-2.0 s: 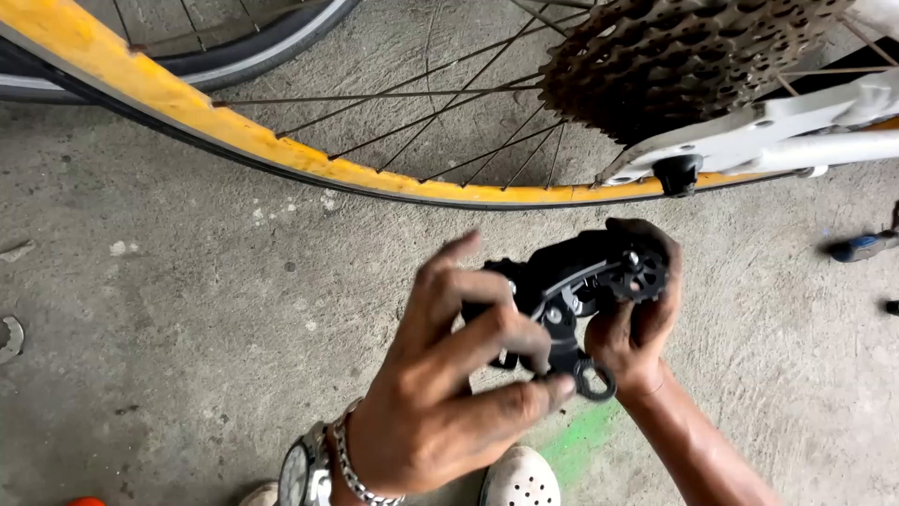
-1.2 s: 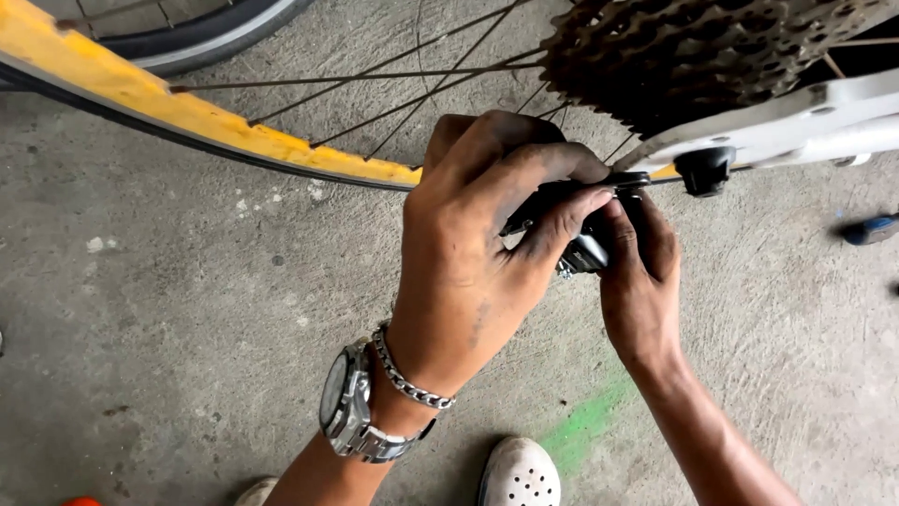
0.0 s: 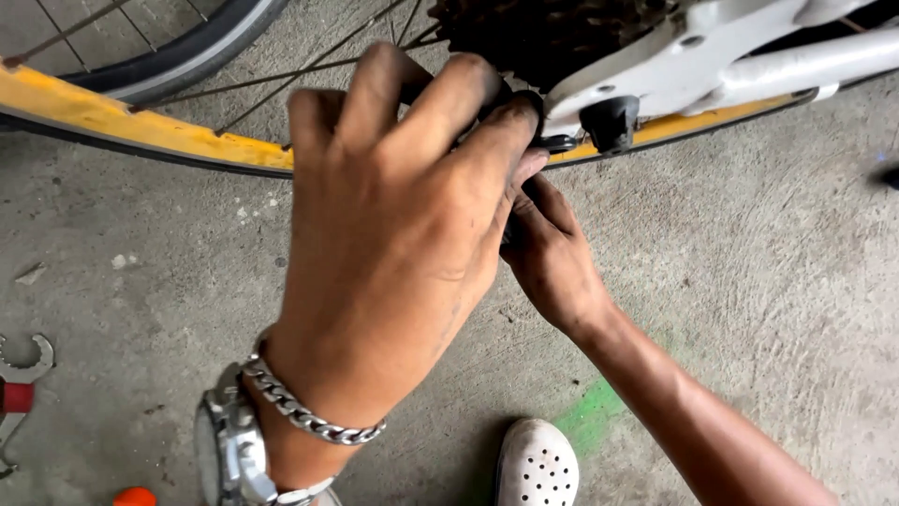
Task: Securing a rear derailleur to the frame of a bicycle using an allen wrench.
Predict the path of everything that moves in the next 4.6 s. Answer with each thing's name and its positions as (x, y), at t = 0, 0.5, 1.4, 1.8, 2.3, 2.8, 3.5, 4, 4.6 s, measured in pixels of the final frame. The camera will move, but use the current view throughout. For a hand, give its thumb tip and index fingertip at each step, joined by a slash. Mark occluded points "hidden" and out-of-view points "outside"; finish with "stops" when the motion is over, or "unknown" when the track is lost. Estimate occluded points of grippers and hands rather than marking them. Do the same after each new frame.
black rear derailleur: (520, 197) (475, 241) (495, 231) (502, 235) (510, 228) (514, 209) (540, 204) (526, 201) (544, 188)
left hand: (530, 147)/(511, 123) (551, 164)/(514, 140) (559, 155)/(576, 25) (549, 139)/outside (554, 137)/(604, 6) (564, 163)/outside (521, 165)/(465, 8) (539, 119)/outside (483, 155)/outside
right hand: (508, 186)/(490, 198) (469, 257)/(460, 237) (500, 180)/(483, 183) (495, 183)/(478, 186) (513, 181)/(484, 181) (518, 178)/(482, 160) (549, 178)/(537, 198) (512, 185)/(503, 211) (559, 190)/(556, 166)

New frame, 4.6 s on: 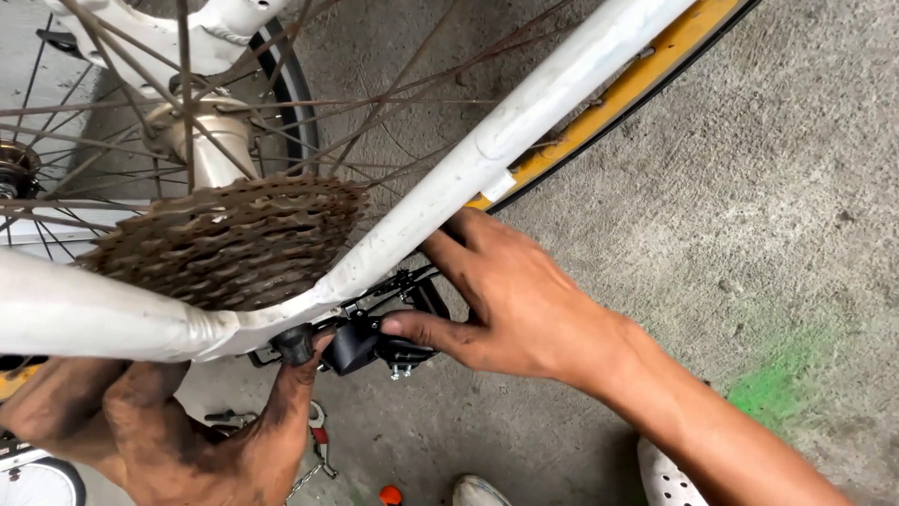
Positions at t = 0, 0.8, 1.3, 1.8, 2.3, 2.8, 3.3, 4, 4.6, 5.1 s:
black rear derailleur: (377, 337) (356, 369) (365, 393) (398, 357) (389, 369) (388, 373) (389, 372) (364, 382) (360, 373) (399, 434)
left hand: (306, 347)/(169, 326) (294, 366)/(220, 338) (344, 333)/(214, 320) (332, 339)/(190, 315) (331, 338)/(195, 310) (323, 340)/(196, 313) (331, 332)/(193, 314) (282, 401)/(252, 369) (271, 411)/(264, 400) (369, 406)/(357, 398)
right hand: (391, 332)/(429, 274) (398, 308)/(422, 294) (365, 344)/(398, 327) (472, 320)/(453, 305) (449, 315)/(453, 335) (435, 322)/(444, 332) (422, 318)/(433, 338) (406, 329)/(413, 370) (409, 313)/(416, 354) (558, 358)/(547, 329)

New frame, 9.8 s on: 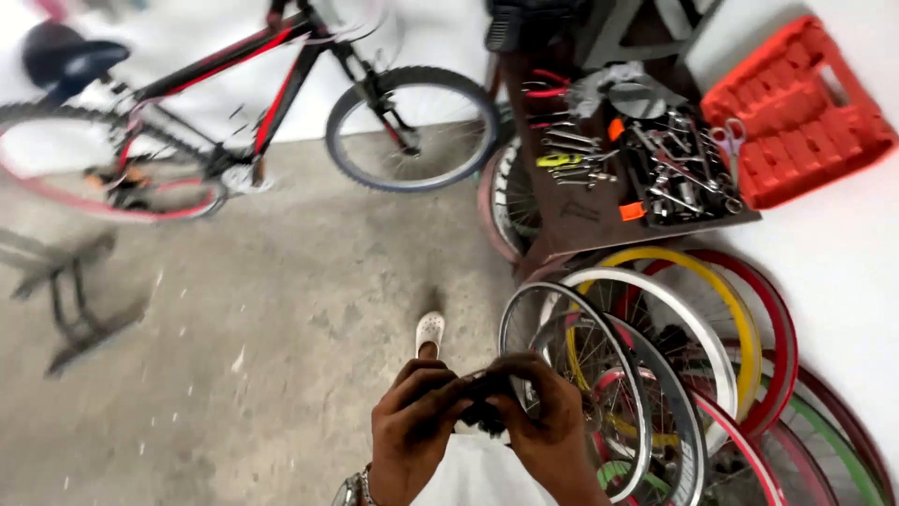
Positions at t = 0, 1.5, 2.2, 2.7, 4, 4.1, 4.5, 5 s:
black rear derailleur: (480, 398) outside outside outside (616, 73) (590, 100) (586, 101) (575, 77)
left hand: (468, 393)/(469, 381) outside outside outside (603, 75)/(608, 67) (577, 109)/(582, 105) (565, 114)/(568, 115) (561, 77)/(559, 88)
right hand: (493, 387)/(498, 376) outside/(691, 5) outside outside (622, 58)/(624, 62) (605, 87)/(603, 90) (598, 82)/(598, 88) (580, 63)/(587, 61)

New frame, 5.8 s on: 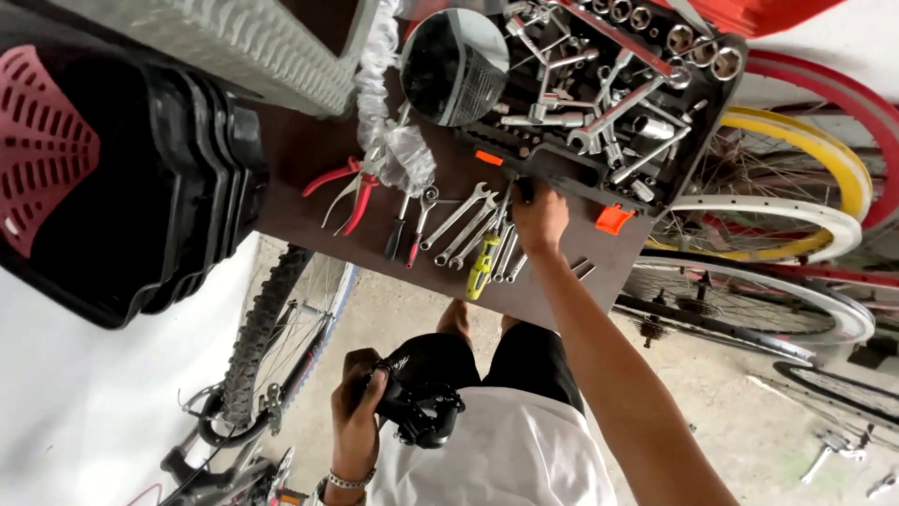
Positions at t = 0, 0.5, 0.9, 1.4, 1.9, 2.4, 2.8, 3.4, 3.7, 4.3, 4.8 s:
black rear derailleur: (414, 408) (433, 359) (461, 323) (465, 334) (450, 336) (471, 356) (489, 375) (525, 370) (526, 368) (528, 363) (520, 356)
long dark allen wrench: hidden hidden (564, 341) (501, 366) (499, 367) (611, 301) (563, 240) (571, 240) stops
left hand: (385, 368)/(385, 377) (401, 325)/(407, 334) (440, 304)/(439, 293) (446, 315)/(442, 298) (438, 324)/(440, 310) (443, 304)/(444, 309) (461, 335)/(461, 352) (492, 339)/(495, 358) (495, 337)/(498, 358) (494, 332)/(497, 348) (486, 325)/(489, 343)
right hand: (517, 186)/(520, 186) (594, 204)/(600, 202) (578, 351)/(590, 351) (519, 408)/(502, 406) (523, 416)/(554, 422) (616, 312)/(613, 307) (588, 243)/(584, 242) (605, 243)/(617, 270) (617, 249)/(623, 269) (640, 240)/(643, 250) (592, 204)/(599, 208)

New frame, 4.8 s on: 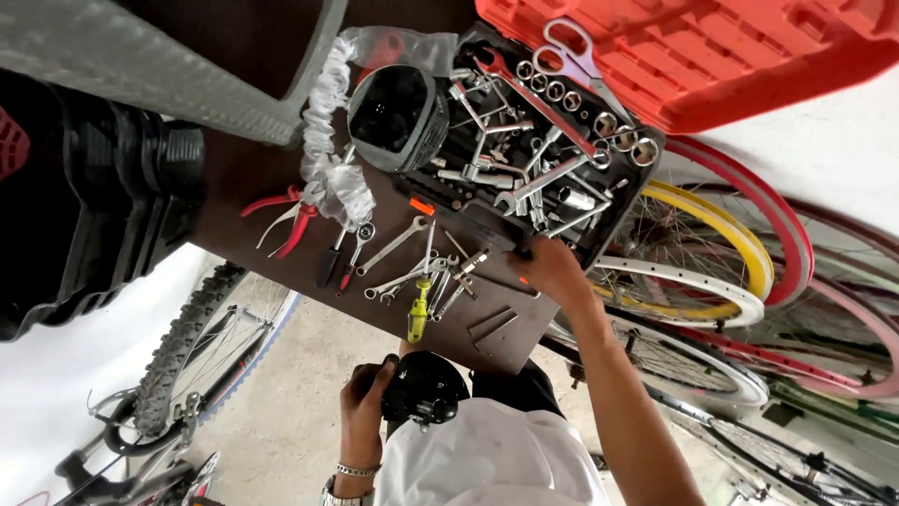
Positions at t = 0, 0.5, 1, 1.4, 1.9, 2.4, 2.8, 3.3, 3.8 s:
black rear derailleur: (419, 398) (391, 394) (380, 384) (373, 386) (378, 382) (394, 386) (383, 391) (391, 393) (391, 404)
left hand: (391, 365)/(392, 382) (366, 363)/(367, 383) (356, 357)/(358, 375) (348, 351)/(349, 373) (352, 347)/(357, 365) (365, 351)/(364, 370) (359, 355)/(361, 375) (359, 361)/(364, 378) (367, 370)/(372, 383)
right hand: (510, 260)/(519, 263) (433, 228)/(434, 223) (491, 134)/(499, 116) (499, 87)/(508, 88) (539, 134)/(539, 128) (494, 134)/(504, 122) (534, 115)/(532, 113) (564, 164)/(563, 163) (600, 184)/(597, 174)

